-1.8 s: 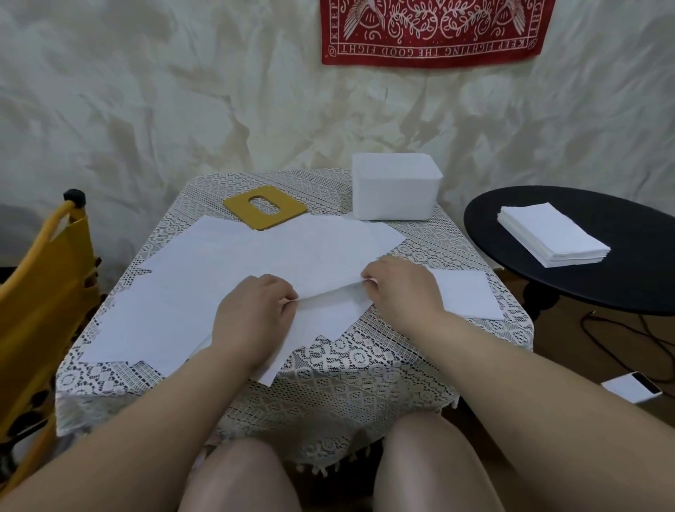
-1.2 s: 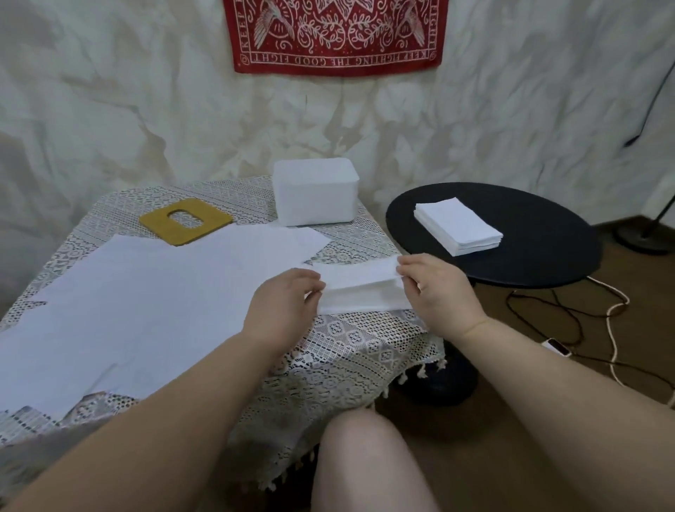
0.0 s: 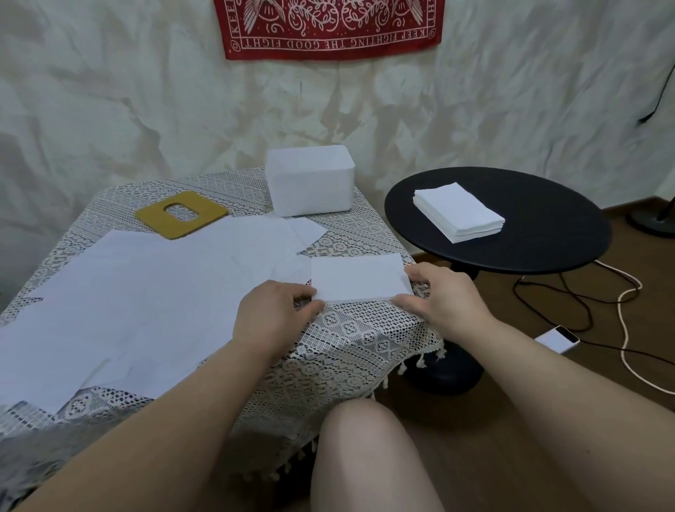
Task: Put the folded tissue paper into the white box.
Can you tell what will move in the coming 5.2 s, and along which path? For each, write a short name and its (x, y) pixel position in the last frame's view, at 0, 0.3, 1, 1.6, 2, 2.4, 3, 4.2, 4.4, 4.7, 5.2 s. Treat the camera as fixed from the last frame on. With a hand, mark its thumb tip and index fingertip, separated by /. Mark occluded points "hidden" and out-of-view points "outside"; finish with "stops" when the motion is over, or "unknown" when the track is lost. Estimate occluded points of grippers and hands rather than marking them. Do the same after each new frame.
white tissue sheet: (360, 277) (360, 277) (355, 277) (342, 278) (329, 279) (329, 279) (329, 279) (329, 279) (329, 279) (329, 279) hidden
white tissue sheet: hidden hidden hidden hidden (242, 295) (242, 295) (259, 281) (262, 289) (257, 275) (288, 235) (355, 272)
left hand: (322, 295)/(315, 287) (321, 297)/(316, 297) (323, 297)/(331, 287) (326, 293)/(327, 278) (220, 316)/(205, 279) (208, 313)/(198, 287) (196, 301)/(205, 273) (216, 295)/(225, 294) (202, 287)/(207, 286) (238, 243)/(244, 234) (321, 288)/(326, 281)
right hand: (391, 298)/(404, 263) (394, 295)/(404, 266) (360, 309)/(371, 267) (349, 303)/(360, 264) (260, 311)/(267, 268) (247, 317)/(242, 279) (308, 267)/(279, 258) (278, 288)/(278, 281) (288, 270)/(285, 271) (327, 221)/(319, 215) (406, 292)/(398, 285)

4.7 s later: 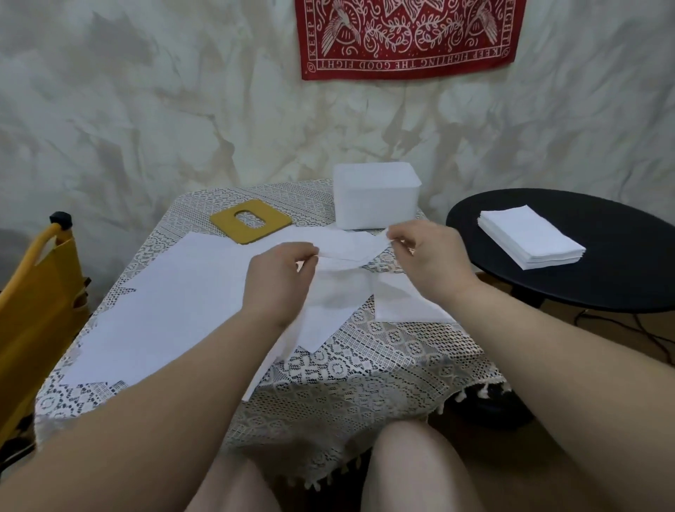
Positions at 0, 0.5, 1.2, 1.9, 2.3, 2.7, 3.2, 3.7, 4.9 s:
white tissue sheet: (351, 249) (418, 291) (423, 295) (425, 297) (425, 297) (424, 296) (425, 298) (423, 297) (414, 294)
left hand: (310, 255)/(315, 246) (384, 305)/(388, 298) (389, 314)/(373, 290) (389, 315)/(373, 318) (389, 307)/(379, 298) (382, 309)/(388, 302) (389, 316)/(384, 302) (379, 308)/(386, 291) (379, 305)/(385, 283)
right hand: (397, 240)/(388, 233) (471, 316)/(462, 308) (457, 321)/(467, 290) (457, 320)/(469, 310) (458, 323)/(470, 315) (446, 323)/(449, 321) (453, 321)/(453, 323) (418, 322)/(416, 286) (399, 313)/(402, 273)

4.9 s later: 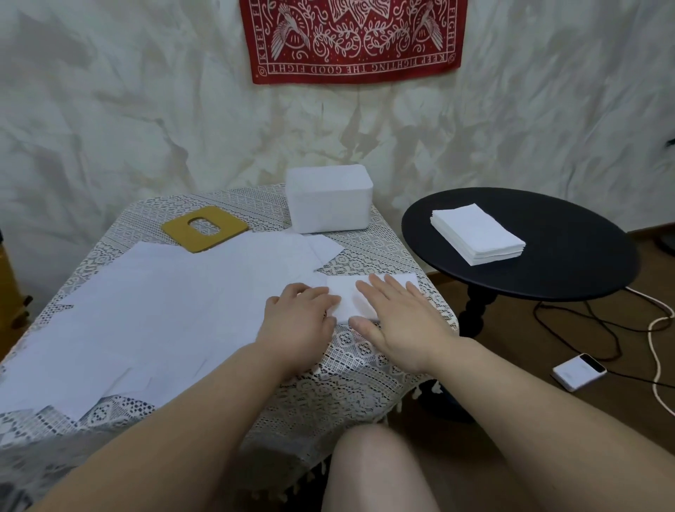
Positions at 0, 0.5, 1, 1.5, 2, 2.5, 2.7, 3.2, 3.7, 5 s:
white tissue sheet: (359, 296) (380, 305) (380, 305) (380, 305) (380, 305) (380, 305) (380, 305) (380, 305) hidden hidden
white tissue sheet: hidden (244, 330) (244, 335) (257, 266) (269, 301) (315, 296) (337, 297) (371, 253) (373, 296) (375, 296)
left hand: (333, 308)/(340, 286) (247, 375)/(234, 322) (228, 339)/(232, 341) (212, 286)/(213, 249) (257, 278)/(260, 251) (275, 264)/(275, 266) (289, 269)/(290, 273) (328, 279)/(333, 276) (338, 319)/(333, 313) (344, 316)/(331, 307)
right hand: (351, 315)/(356, 275) (254, 356)/(258, 311) (246, 350)/(248, 311) (290, 245)/(296, 224) (285, 285)/(281, 284) (349, 288)/(352, 289) (378, 278)/(379, 281) (420, 272)/(416, 267) (420, 322)/(416, 314) (409, 318)/(420, 301)

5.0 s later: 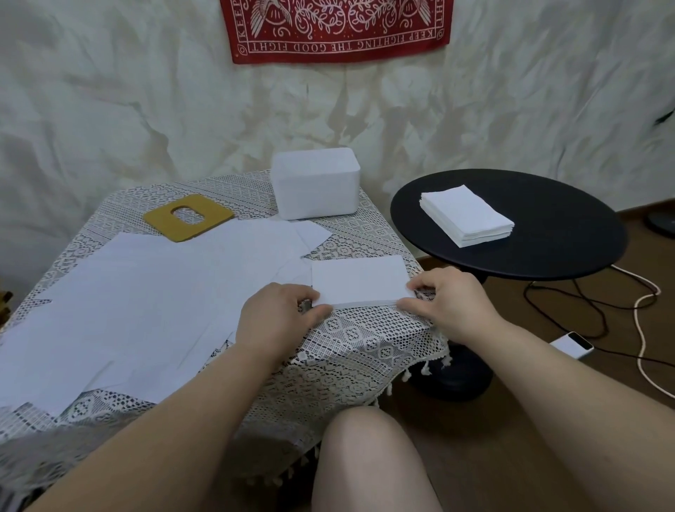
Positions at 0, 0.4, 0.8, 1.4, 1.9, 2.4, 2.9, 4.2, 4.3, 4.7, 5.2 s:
white tissue sheet: (361, 280) (358, 280) (355, 281) (316, 302) stops
white tissue sheet: hidden hidden hidden (218, 314) (218, 314) (215, 319) (207, 309) (263, 271) (261, 275) (266, 288) (268, 291)
left hand: (330, 301)/(318, 293) (323, 298)/(330, 287) (324, 298)/(332, 286) (214, 366)/(190, 298) (184, 376)/(180, 343) (181, 342)/(172, 326) (159, 331)/(171, 334) (178, 265)/(168, 245) (177, 268)/(171, 250) (194, 284)/(196, 262) (204, 273)/(204, 273)
right hand: (396, 301)/(407, 283) (358, 298)/(353, 268) (355, 311)/(365, 270) (232, 327)/(242, 279) (211, 340)/(214, 306) (219, 324)/(218, 311) (218, 317)/(206, 289) (302, 238)/(312, 243) (295, 236)/(307, 249) (293, 271)/(286, 256) (297, 264)/(292, 263)

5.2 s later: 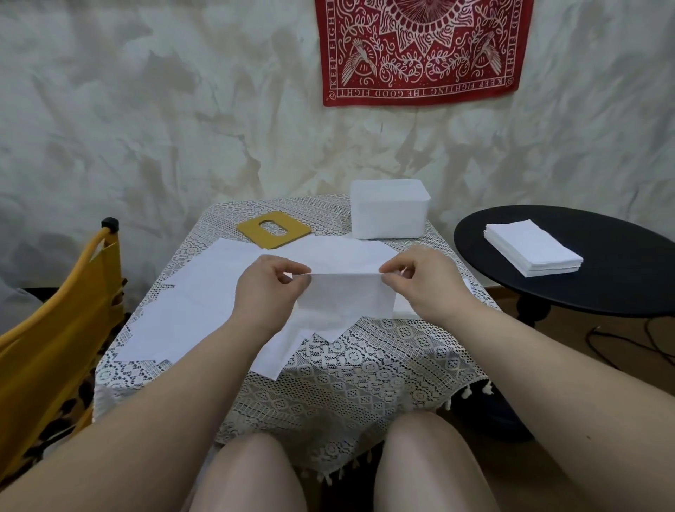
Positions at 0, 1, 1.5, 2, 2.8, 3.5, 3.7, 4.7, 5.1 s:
white tissue sheet: (346, 297) (428, 294) (430, 295) stops
left hand: (309, 273)/(311, 273) (389, 307)/(392, 305) (403, 312)/(386, 289) (399, 308)/(386, 297) (397, 309)/(393, 301) (395, 306)/(399, 288) (394, 305)/(399, 288) (285, 355)/(275, 314) (284, 348)/(268, 310)
right hand: (383, 274)/(378, 273) (470, 312)/(464, 309) (462, 315)/(466, 289) (462, 319)/(477, 302) (471, 317)/(478, 321) (431, 324)/(443, 286) (430, 324)/(443, 286) (298, 337)/(308, 309) (306, 314)/(305, 313)

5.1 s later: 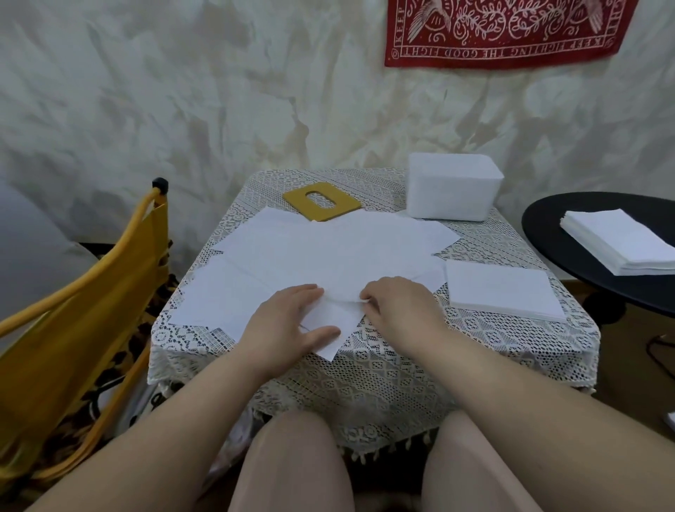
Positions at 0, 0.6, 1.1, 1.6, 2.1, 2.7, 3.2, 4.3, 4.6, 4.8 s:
white tissue sheet: (342, 292) (385, 229) (386, 271) (432, 273) (511, 244) (503, 283) (505, 286) (506, 285) (496, 286) (494, 287)
left hand: (340, 328)/(322, 286) (356, 238)/(360, 249) (369, 236)/(369, 208) (392, 239)/(393, 241) (456, 219)/(459, 219) (458, 294)/(458, 291) (468, 302)/(454, 288) (468, 297)/(455, 270) (459, 291)/(467, 275) (458, 292)/(467, 275)
right hand: (364, 294)/(361, 293) (414, 214)/(427, 201) (398, 258)/(398, 261) (463, 255)/(465, 260) (568, 225)/(558, 227) (548, 313)/(541, 305) (546, 320)/(544, 301) (545, 310)/(555, 314) (507, 294)/(502, 263) (493, 307)/(509, 271)

